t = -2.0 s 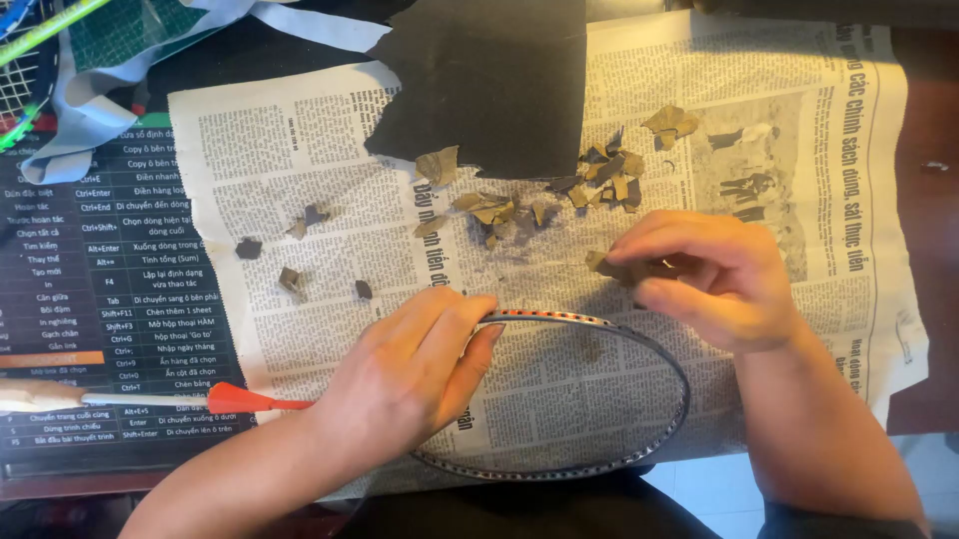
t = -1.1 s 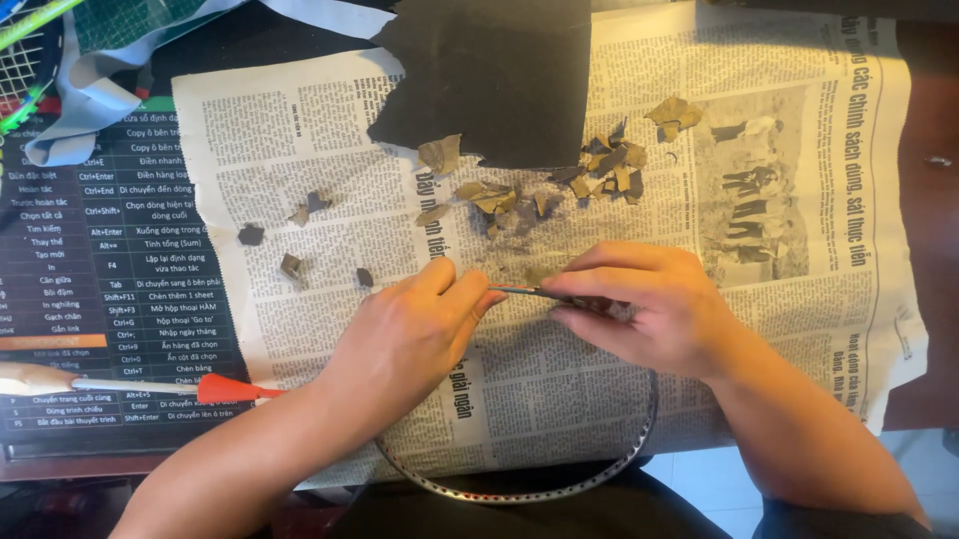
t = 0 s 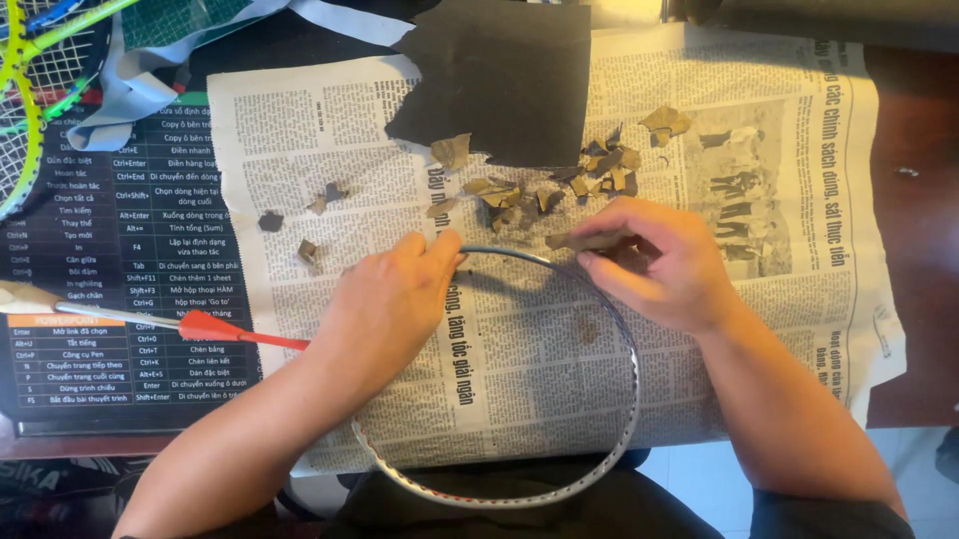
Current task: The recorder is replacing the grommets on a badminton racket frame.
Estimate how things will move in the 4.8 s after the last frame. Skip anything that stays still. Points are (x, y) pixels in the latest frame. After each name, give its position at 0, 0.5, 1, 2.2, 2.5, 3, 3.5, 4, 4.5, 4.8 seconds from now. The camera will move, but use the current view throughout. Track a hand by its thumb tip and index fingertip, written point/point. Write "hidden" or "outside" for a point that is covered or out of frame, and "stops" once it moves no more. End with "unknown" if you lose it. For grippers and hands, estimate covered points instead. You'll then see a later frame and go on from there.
unstrung badminton racket with red shaft: (304, 344) (317, 346) (317, 329) stops
small folded piece of sandpaper: (587, 241) (553, 273) (548, 287) (541, 274) (553, 279) (538, 272) (536, 270) (557, 281) (560, 280) (569, 290)
left hand: (455, 266)/(443, 256) (476, 275)/(452, 262) (487, 283)/(463, 263) (490, 283)/(464, 273) (490, 280)/(463, 272) (476, 279)/(468, 267) (474, 281)/(464, 272) (482, 280)/(465, 270) stops
right hand: (588, 262)/(580, 240) (552, 291)/(553, 275) (551, 308)/(551, 290) (541, 286)/(544, 269) (552, 291)/(549, 278) (539, 289)/(545, 276) (534, 286)/(538, 272) (555, 298)/(564, 284) (556, 294)/(566, 284) (566, 306)/(578, 295)

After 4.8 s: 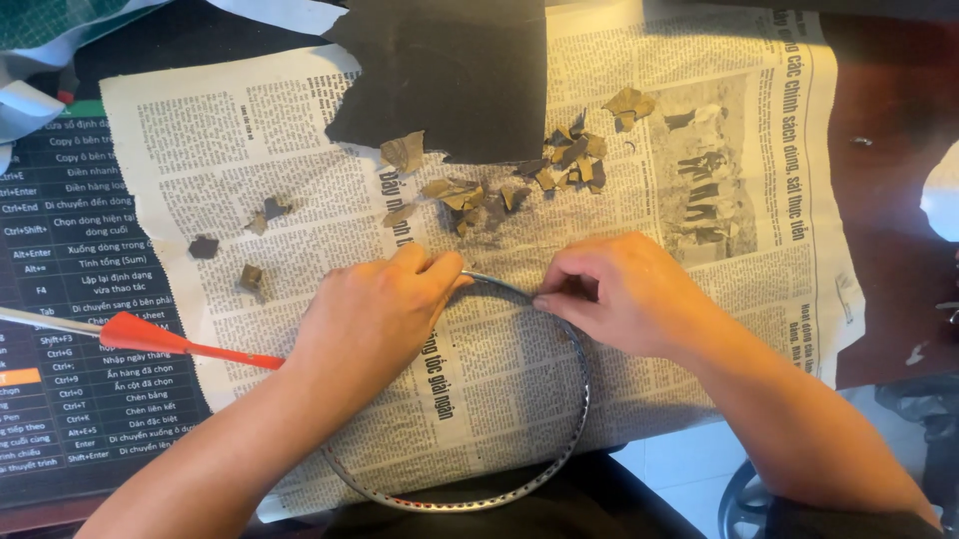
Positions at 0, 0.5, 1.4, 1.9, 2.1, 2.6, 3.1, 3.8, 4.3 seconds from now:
unstrung badminton racket with red shaft: (279, 364) (280, 363) (282, 366) (282, 369) (284, 368) (284, 370) (285, 369) (295, 385) (295, 362)
small folded piece of sandpaper: (545, 292) (529, 280) (513, 272) (531, 279) (510, 273) (514, 274) (536, 280) (529, 276) (533, 285)
right hand: (543, 309)/(554, 297) (528, 295)/(535, 284) (514, 286)/(520, 273) (531, 295)/(540, 282) (508, 285)/(518, 272) (512, 284)/(526, 275) (533, 294)/(546, 288) (524, 285)/(519, 271) (522, 300)/(521, 275)

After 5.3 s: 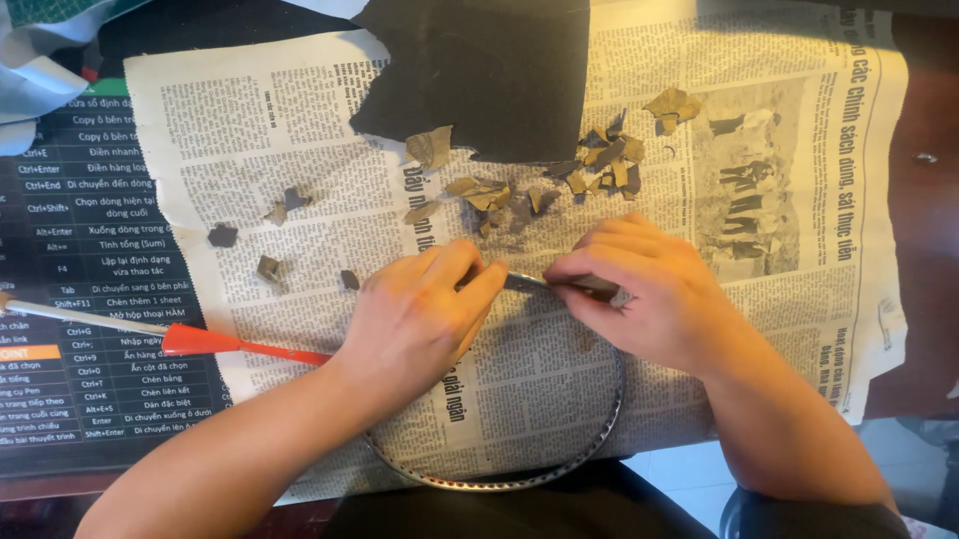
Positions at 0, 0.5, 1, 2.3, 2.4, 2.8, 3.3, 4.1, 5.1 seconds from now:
small folded piece of sandpaper: (577, 284) (564, 286) (546, 278) (539, 284) (545, 283) (540, 284) (545, 281) (554, 273) (521, 292)
right hand: (558, 298)/(555, 277) (556, 298)/(569, 284) (556, 299)/(557, 282) (552, 306)/(561, 303) (559, 304)/(561, 297) (553, 306)/(562, 303) (553, 299)/(569, 299) (559, 288)/(573, 283) (541, 331)/(539, 317)

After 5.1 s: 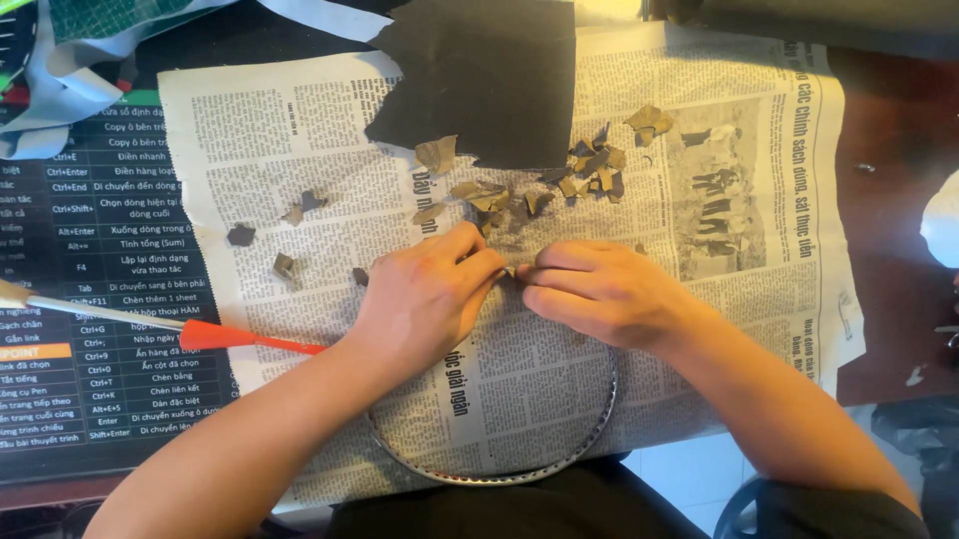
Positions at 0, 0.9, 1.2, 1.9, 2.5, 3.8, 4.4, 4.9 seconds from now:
small folded piece of sandpaper: (518, 274) (527, 277) (528, 275) (513, 270) (541, 277) (532, 277) (525, 273) (548, 283)
right hand: (538, 310)/(535, 297) (539, 293)/(536, 274) (542, 297)/(536, 282) (545, 304)/(522, 274) (553, 321)/(546, 297) (551, 321)/(539, 299) (546, 313)/(533, 288) (563, 323)/(554, 304)

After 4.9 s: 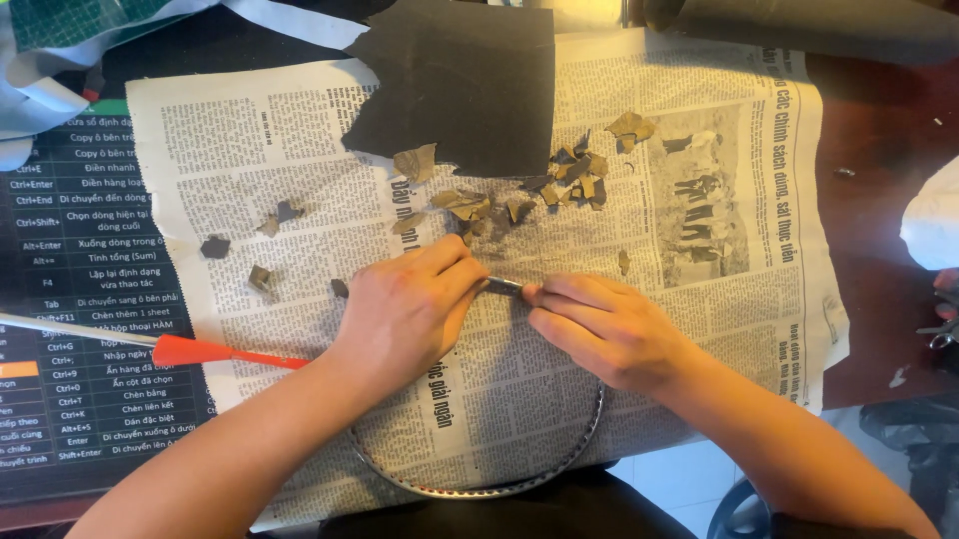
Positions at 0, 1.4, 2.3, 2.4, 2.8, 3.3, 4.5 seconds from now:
unstrung badminton racket with red shaft: (301, 364) (298, 365) (299, 369) (300, 368) (301, 361) (279, 359) (282, 372)
small folded piece of sandpaper: (530, 292) (528, 289) (583, 224) (589, 217) (557, 258) (542, 271) (515, 291)
left hand: (480, 291)/(478, 279) (479, 288)/(475, 279) (480, 291)/(476, 279) (478, 291)/(474, 282) (466, 291)/(476, 269) (457, 299)/(454, 277) (479, 310)/(488, 292)
right hand: (546, 332)/(537, 313) (546, 330)/(535, 310) (593, 232)/(596, 228) (601, 224)/(604, 211) (576, 251)/(570, 246) (555, 283)/(546, 256) (529, 307)/(523, 279)

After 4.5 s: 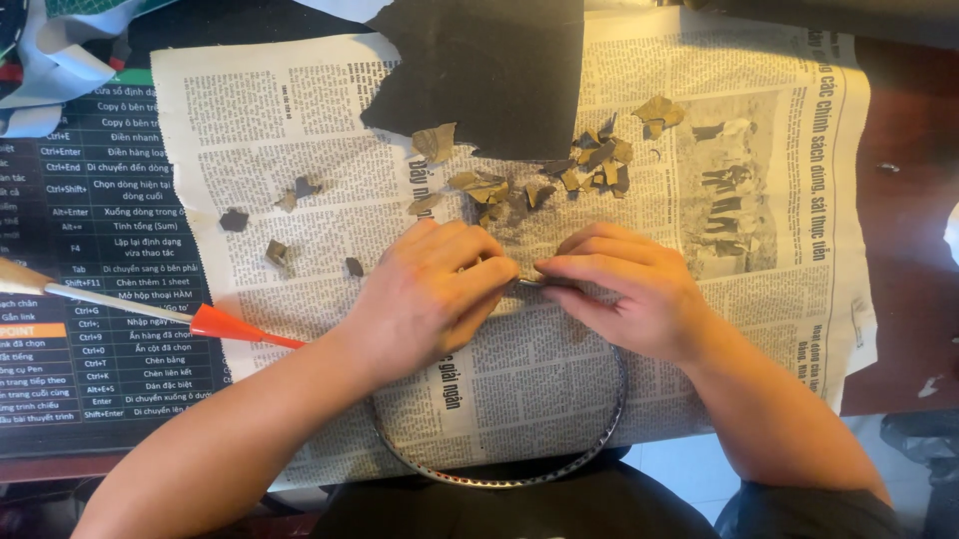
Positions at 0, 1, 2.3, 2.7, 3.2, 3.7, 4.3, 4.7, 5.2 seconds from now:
unstrung badminton racket with red shaft: (301, 344) (292, 346) (288, 346) (288, 347) (282, 352) (284, 346) (291, 354) (291, 356) (293, 347)
small folded piece of sandpaper: (535, 279) (522, 296) (529, 298) (510, 289) (487, 292) (491, 280) (491, 286) (487, 276) (494, 275)
left hand: (497, 296)/(507, 278) (481, 299)/(483, 279) (477, 298)/(487, 279) (486, 294)/(478, 276) (470, 298)/(474, 277) (468, 297)/(483, 271) (470, 294)/(474, 274) (467, 288)/(469, 270) (457, 286)/(468, 260)
right hand: (548, 296)/(544, 267) (558, 320)/(530, 298) (551, 325)/(544, 307) (538, 312)/(531, 301) (526, 313)/(510, 295) (519, 303)/(510, 292) (533, 306)/(514, 294) (523, 305)/(506, 292) (532, 302)/(519, 283)

